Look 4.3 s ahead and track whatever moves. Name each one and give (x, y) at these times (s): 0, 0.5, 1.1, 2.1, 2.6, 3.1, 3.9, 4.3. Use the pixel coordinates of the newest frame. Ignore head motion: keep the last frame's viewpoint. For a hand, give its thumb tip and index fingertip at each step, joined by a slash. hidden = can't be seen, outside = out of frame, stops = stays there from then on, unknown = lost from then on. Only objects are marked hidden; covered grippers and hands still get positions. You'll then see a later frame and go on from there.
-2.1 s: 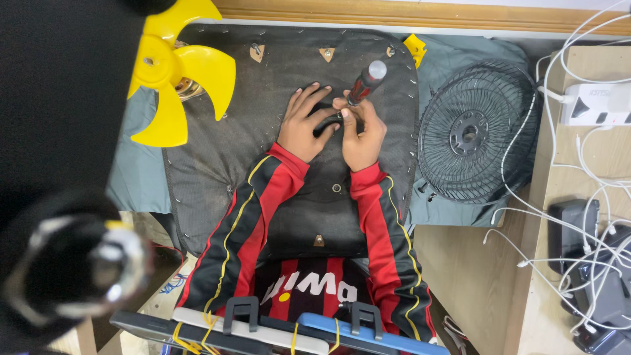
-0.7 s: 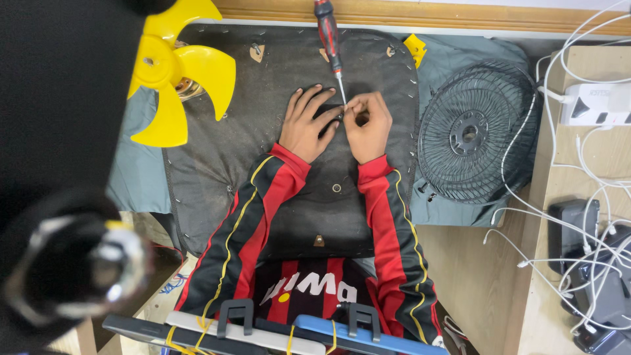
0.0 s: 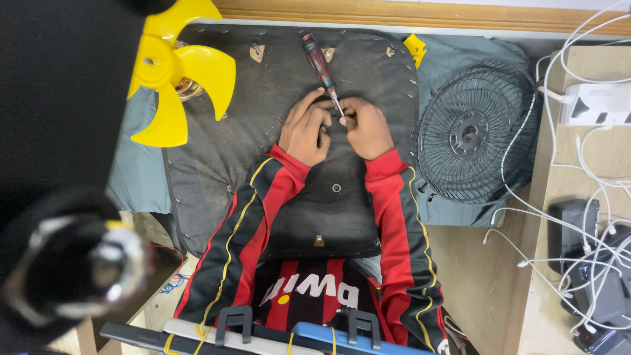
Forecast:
red and black screwdriver: (323, 73) (379, 90) (388, 110) (388, 145) (392, 135) (341, 76) (299, 43) (268, 44)
black chair seat cushion: (291, 141) (292, 141) (290, 145) (294, 171) stops
left hand: (320, 130)/(324, 122) (321, 123)/(318, 88) (335, 150)/(325, 102) (338, 178)/(335, 137) (329, 179)/(330, 147) (284, 113)/(254, 71) (279, 113)/(262, 72) (280, 115)/(263, 77)
right hand: (344, 119)/(339, 107) (357, 130)/(358, 125) (357, 136)/(358, 132) (357, 168)/(359, 164) (355, 156)/(358, 150) (307, 103)/(309, 95) (278, 75)/(279, 61) (265, 75)/(271, 66)

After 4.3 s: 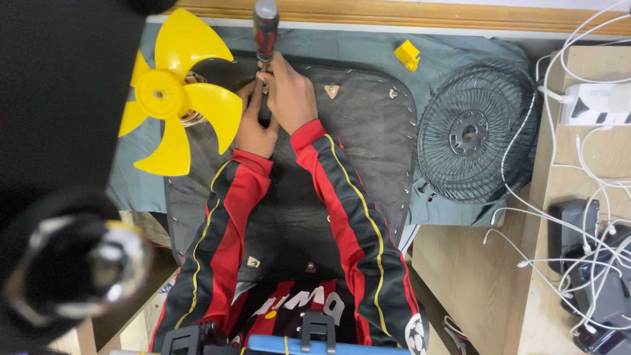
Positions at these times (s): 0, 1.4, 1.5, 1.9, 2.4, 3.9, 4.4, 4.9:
red and black screwdriver: (265, 42) (267, 61) (269, 62) (280, 74) (264, 54) (304, 87) (299, 110) (300, 96)
left hand: (278, 114)/(260, 76) (284, 109)/(263, 80) (286, 110)/(263, 80) (282, 112)/(263, 82) (269, 112)/(262, 89) (281, 115)/(262, 84) (278, 117)/(264, 83) (276, 125)/(246, 90)
right hand: (263, 74)/(269, 65) (265, 81)/(261, 70) (266, 81)/(262, 71) (267, 84)/(267, 81) (267, 79)/(263, 66) (307, 121)/(300, 108) (320, 132)/(321, 125) (317, 123)/(318, 115)

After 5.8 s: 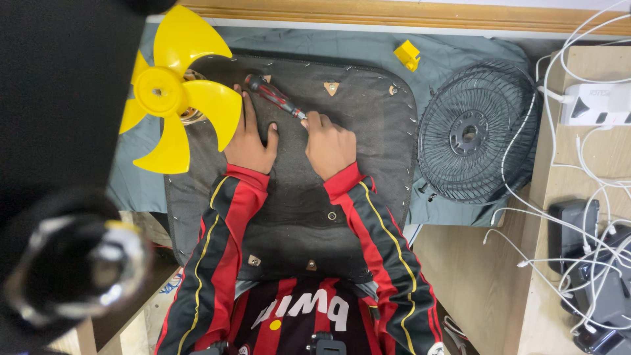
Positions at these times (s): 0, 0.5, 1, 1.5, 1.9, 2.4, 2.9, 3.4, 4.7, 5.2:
red and black screwdriver: (283, 102) (283, 96) (283, 94) (282, 93) (279, 99) (275, 94) (289, 100) (298, 108) (344, 96) (340, 95)
right hand: (304, 121)/(312, 122) (303, 121)/(310, 124) (304, 121)/(311, 122) (302, 120)/(311, 123) (299, 121)/(308, 124) (297, 122)/(304, 122) (307, 124)/(315, 126) (317, 128)/(323, 128) (348, 126)/(344, 128) (346, 125)/(344, 128)

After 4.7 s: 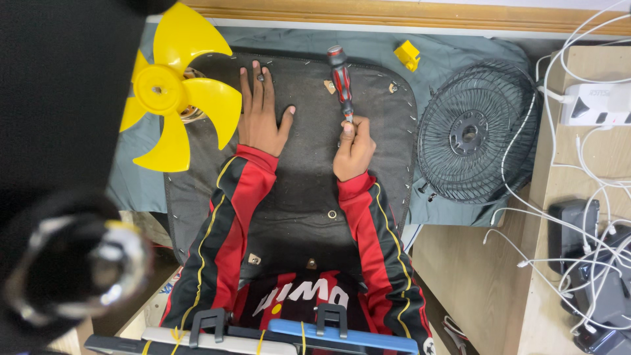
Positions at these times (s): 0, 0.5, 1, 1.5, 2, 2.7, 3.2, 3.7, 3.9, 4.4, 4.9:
red and black screwdriver: (344, 93) (340, 92) (333, 92) (330, 94) (330, 93) (324, 101) (333, 113) (306, 138) (307, 137) (313, 117) (359, 133)
black chair seat cushion: (289, 167) (289, 167) (289, 167) (289, 167) (289, 167) (289, 167) (289, 167) (292, 156) (292, 157) (291, 147) (290, 148)
left hand: (292, 110)/(263, 69) (288, 105)/(261, 66) (285, 103)/(261, 65) (270, 101)/(264, 68) (273, 104)/(260, 68) (288, 112)/(267, 68) (319, 167)/(295, 121) (323, 169)/(309, 130) (323, 169)/(310, 129) (324, 159)/(309, 121) (333, 173)/(333, 128)
right hand: (348, 122)/(345, 125) (347, 122)/(344, 124) (344, 122)/(343, 123) (341, 122)/(341, 122) (341, 122)/(341, 121) (339, 127)/(340, 127) (344, 144)/(341, 138) (326, 157)/(326, 153) (327, 157)/(327, 154) (332, 142)/(330, 138) (357, 154)/(351, 150)

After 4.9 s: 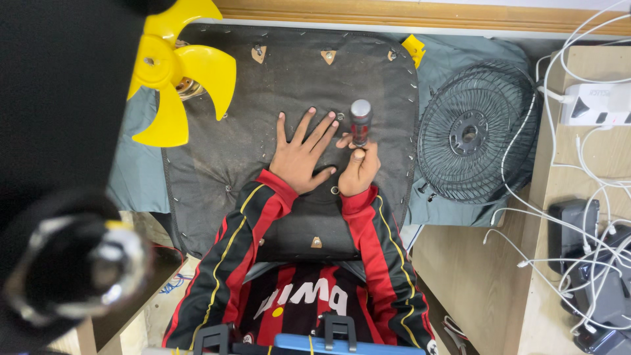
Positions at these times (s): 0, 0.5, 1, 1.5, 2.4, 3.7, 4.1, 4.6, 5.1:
red and black screwdriver: (360, 128) (406, 127) (372, 116) (374, 114) (359, 116) (360, 108) (353, 118) (346, 102) (349, 102)
right hand: (358, 149)/(352, 146) (368, 132)/(364, 130) (350, 115)/(343, 115) (352, 114)/(346, 116) (350, 121)/(343, 113) (344, 117)/(347, 110) (349, 120)/(343, 115) (343, 117)/(348, 111) (339, 116)/(346, 111)

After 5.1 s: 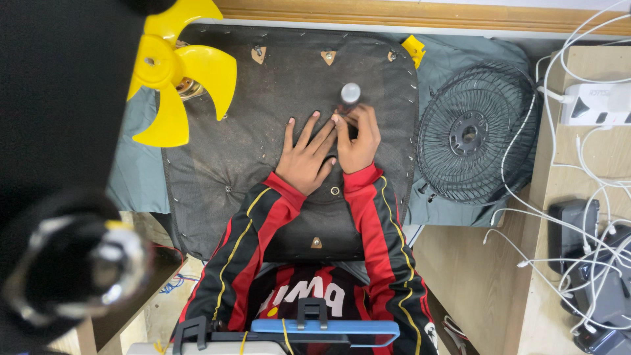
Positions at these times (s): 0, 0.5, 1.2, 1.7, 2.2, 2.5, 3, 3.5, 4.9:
red and black screwdriver: (348, 102) (359, 109) (362, 108) (385, 98) (388, 106) (387, 113) (370, 119) (379, 116) (392, 117)
left hand: (334, 159)/(335, 129) (337, 166)/(336, 126) (338, 166)/(337, 124) (346, 175)/(337, 125) (348, 177)/(338, 124) unknown
right hand: (338, 116)/(345, 111) (350, 120)/(343, 111) (343, 118)/(348, 112) stops

